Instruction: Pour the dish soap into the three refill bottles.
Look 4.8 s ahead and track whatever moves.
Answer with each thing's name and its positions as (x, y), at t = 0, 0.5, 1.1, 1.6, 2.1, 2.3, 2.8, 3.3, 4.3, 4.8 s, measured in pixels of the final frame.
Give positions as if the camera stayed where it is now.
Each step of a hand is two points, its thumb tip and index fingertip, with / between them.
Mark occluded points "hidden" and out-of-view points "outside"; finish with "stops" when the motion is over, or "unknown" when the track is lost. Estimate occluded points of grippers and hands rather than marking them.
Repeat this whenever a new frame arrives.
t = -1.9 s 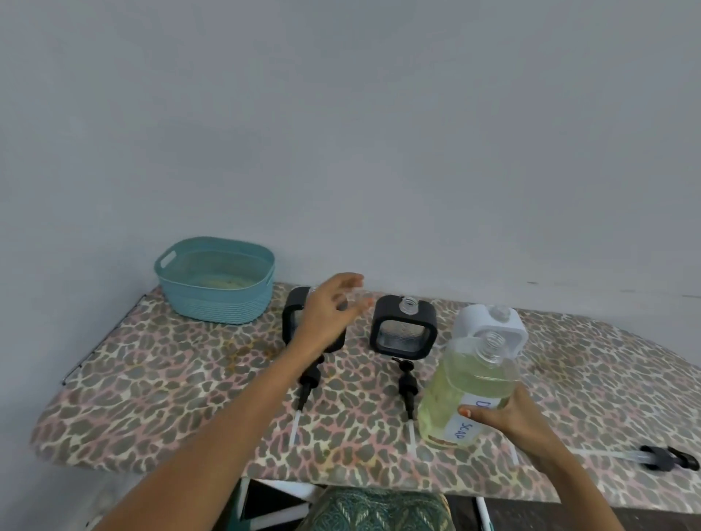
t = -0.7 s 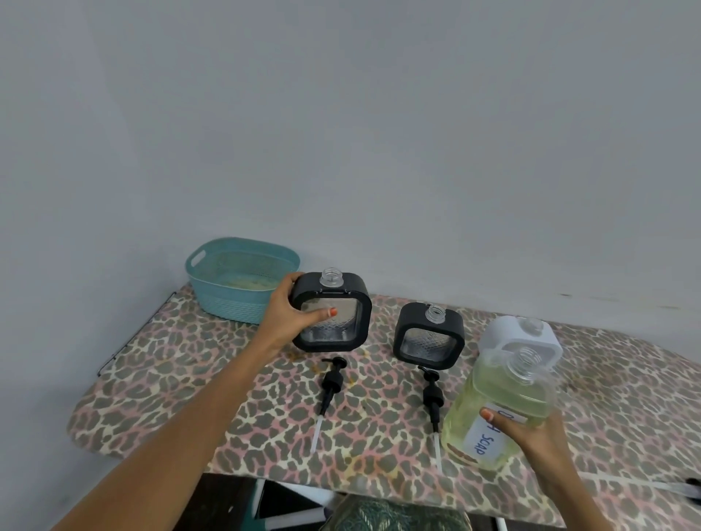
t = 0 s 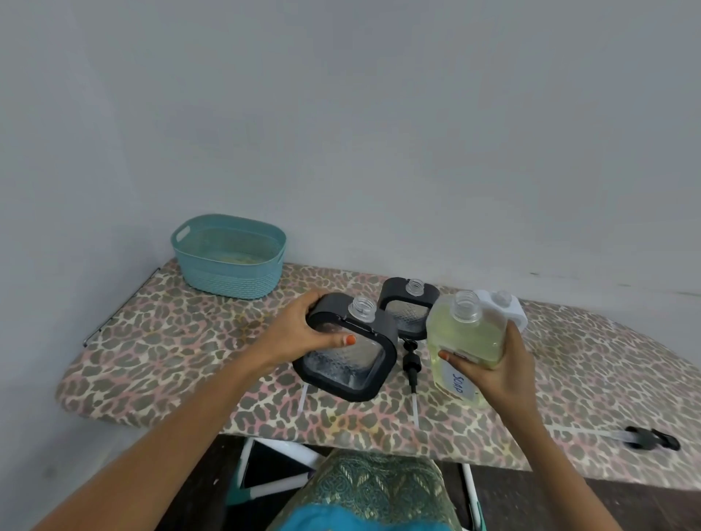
clear dish soap bottle: (466, 345) (450, 332) (448, 339) (451, 339) (455, 336) (457, 335) (460, 334) (465, 330) (472, 327) (475, 325)
black square refill bottle: (346, 348) (358, 377) (363, 392) (362, 391) (361, 389) (362, 389) (365, 391) (369, 391) (374, 389) (377, 393)
left hand: (352, 339)/(346, 303) (373, 364)/(369, 326) (381, 376)/(379, 339) (376, 372)/(377, 340) (376, 372)/(377, 337) (376, 372)/(376, 338) (384, 377)/(380, 339) (384, 378)/(381, 339) (383, 378)/(381, 339) (390, 381)/(384, 338)
right hand: (437, 355)/(476, 311) (429, 349)/(458, 300) (434, 352)/(452, 307) (441, 349)/(452, 305) (441, 342)/(452, 300) (440, 343)/(454, 300) (447, 342)/(457, 300) (461, 341)/(461, 296) (464, 341)/(466, 293) (467, 340)/(470, 291)

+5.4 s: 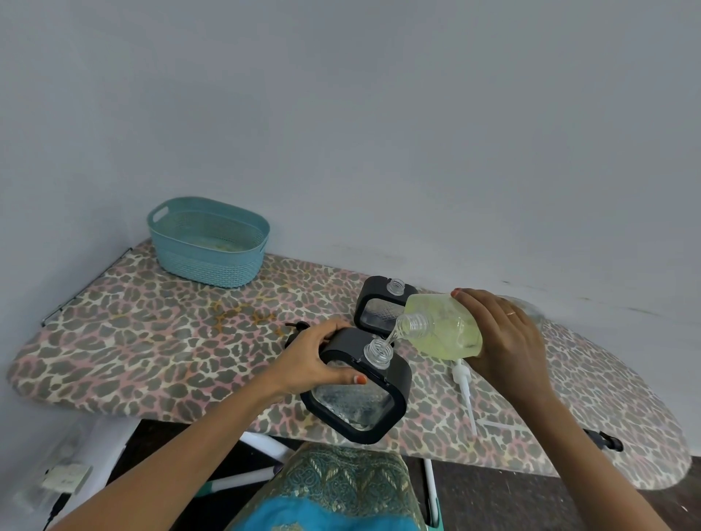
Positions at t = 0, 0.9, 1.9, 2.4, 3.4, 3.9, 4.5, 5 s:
clear dish soap bottle: (458, 325) (459, 326) (462, 326) (466, 323) stops

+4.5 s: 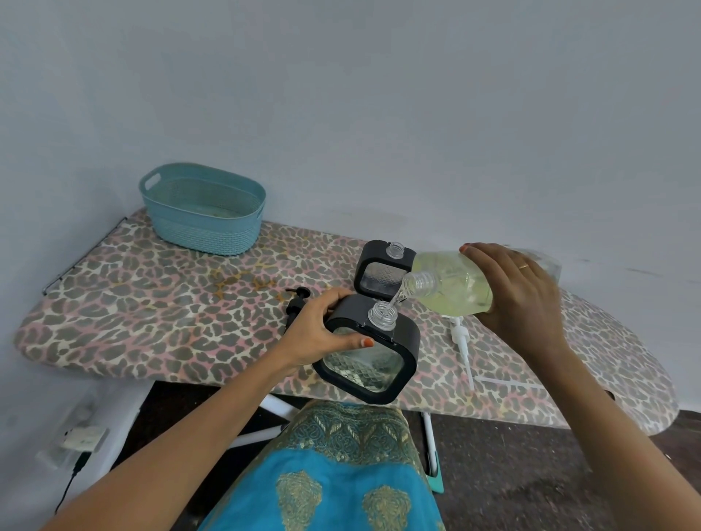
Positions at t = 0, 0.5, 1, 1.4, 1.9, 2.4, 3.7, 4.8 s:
clear dish soap bottle: (471, 282) (470, 283) (468, 285) (455, 296) (441, 302) (451, 319) (467, 326) (466, 330)
black square refill bottle: (367, 349) (367, 350) (369, 352) (369, 354) (365, 351) (347, 311) (308, 254) (307, 254)
left hand: (380, 335)/(365, 302) (373, 344)/(363, 305) (379, 348)/(365, 305) (382, 342)/(370, 304) (378, 337)/(367, 302) (353, 299)/(339, 272) (307, 249)/(297, 225) (391, 268)/(375, 227)
right hand: (451, 291)/(466, 248) (452, 293)/(466, 249) (449, 293)/(464, 252) (443, 309)/(457, 261) (429, 314)/(451, 272) (427, 318)/(468, 296) (448, 318)/(494, 305) (443, 323)/(485, 316)

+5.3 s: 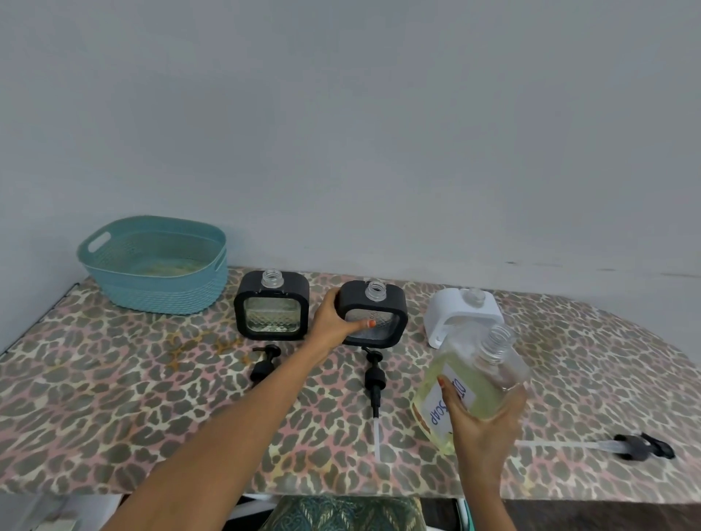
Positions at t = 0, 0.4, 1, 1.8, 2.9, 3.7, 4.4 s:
clear dish soap bottle: (468, 389) (469, 387) (466, 385) (424, 362) (415, 384) (427, 374) (437, 366)
black square refill bottle: (371, 314) (380, 293) (336, 354) (304, 413) (300, 449) stops
left hand: (373, 321)/(350, 291) (384, 301)/(357, 265) (335, 359)/(313, 313) (306, 419)/(302, 356) (302, 450)/(314, 380) (305, 461)/(311, 381) (310, 448)/(305, 377)
right hand: (438, 378)/(487, 365) (438, 381)/(488, 370) (442, 380)/(490, 365) (395, 391)/(436, 328) (396, 394)/(402, 342) (412, 389)/(407, 337) (417, 384)/(413, 331)

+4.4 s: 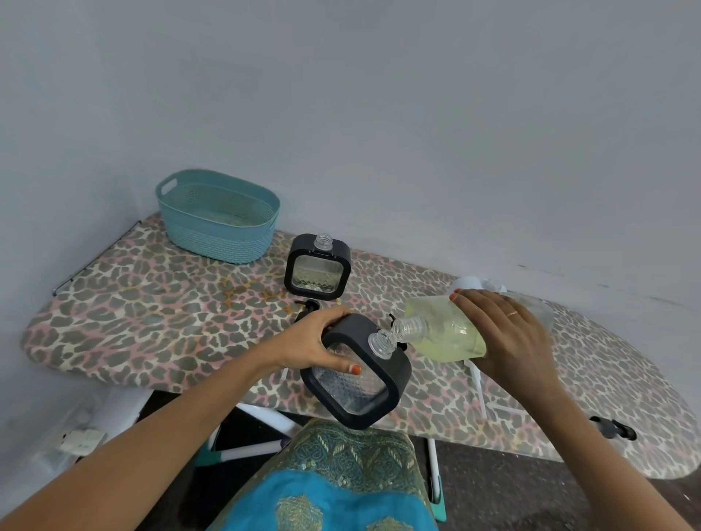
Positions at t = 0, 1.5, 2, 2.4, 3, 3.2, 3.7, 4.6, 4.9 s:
clear dish soap bottle: (468, 326) (479, 318) (481, 317) (482, 317) (484, 317) (485, 316) (487, 316) stops
right hand: (446, 341)/(455, 295) (461, 328)/(467, 285) (463, 327)/(467, 285) (463, 329)/(467, 285) (469, 328)/(468, 284) (469, 327)/(469, 283) (470, 325)/(472, 283) stops

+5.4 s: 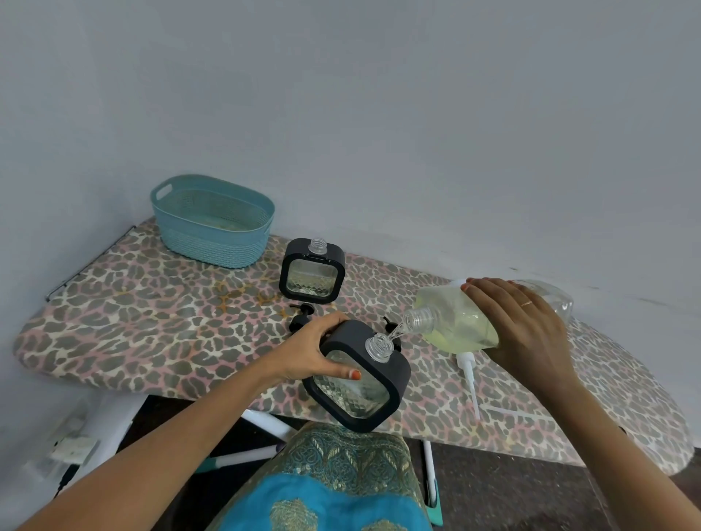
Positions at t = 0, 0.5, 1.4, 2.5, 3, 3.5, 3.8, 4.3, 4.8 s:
clear dish soap bottle: (484, 315) (485, 315) (488, 315) (471, 334) (467, 328) (475, 359) stops
black square refill bottle: (357, 377) (358, 376) (360, 376) (370, 379) (377, 355) (395, 310) (411, 288) (399, 287) (396, 293)
left hand: (368, 370)/(365, 330) (367, 379)/(364, 330) (360, 372)/(360, 326) (368, 374)/(369, 330) (389, 351)/(379, 313) (396, 307)/(386, 272) (412, 288)/(399, 256) (402, 286)/(389, 260) (398, 296)/(385, 269)
right hand: (465, 326)/(467, 284) (467, 323)/(468, 284) (470, 323)/(471, 284) (459, 352)/(458, 303) (442, 351)/(484, 306) (454, 352)/(494, 339) (456, 357)/(496, 347) (450, 354)/(495, 351) (467, 349)/(499, 352)

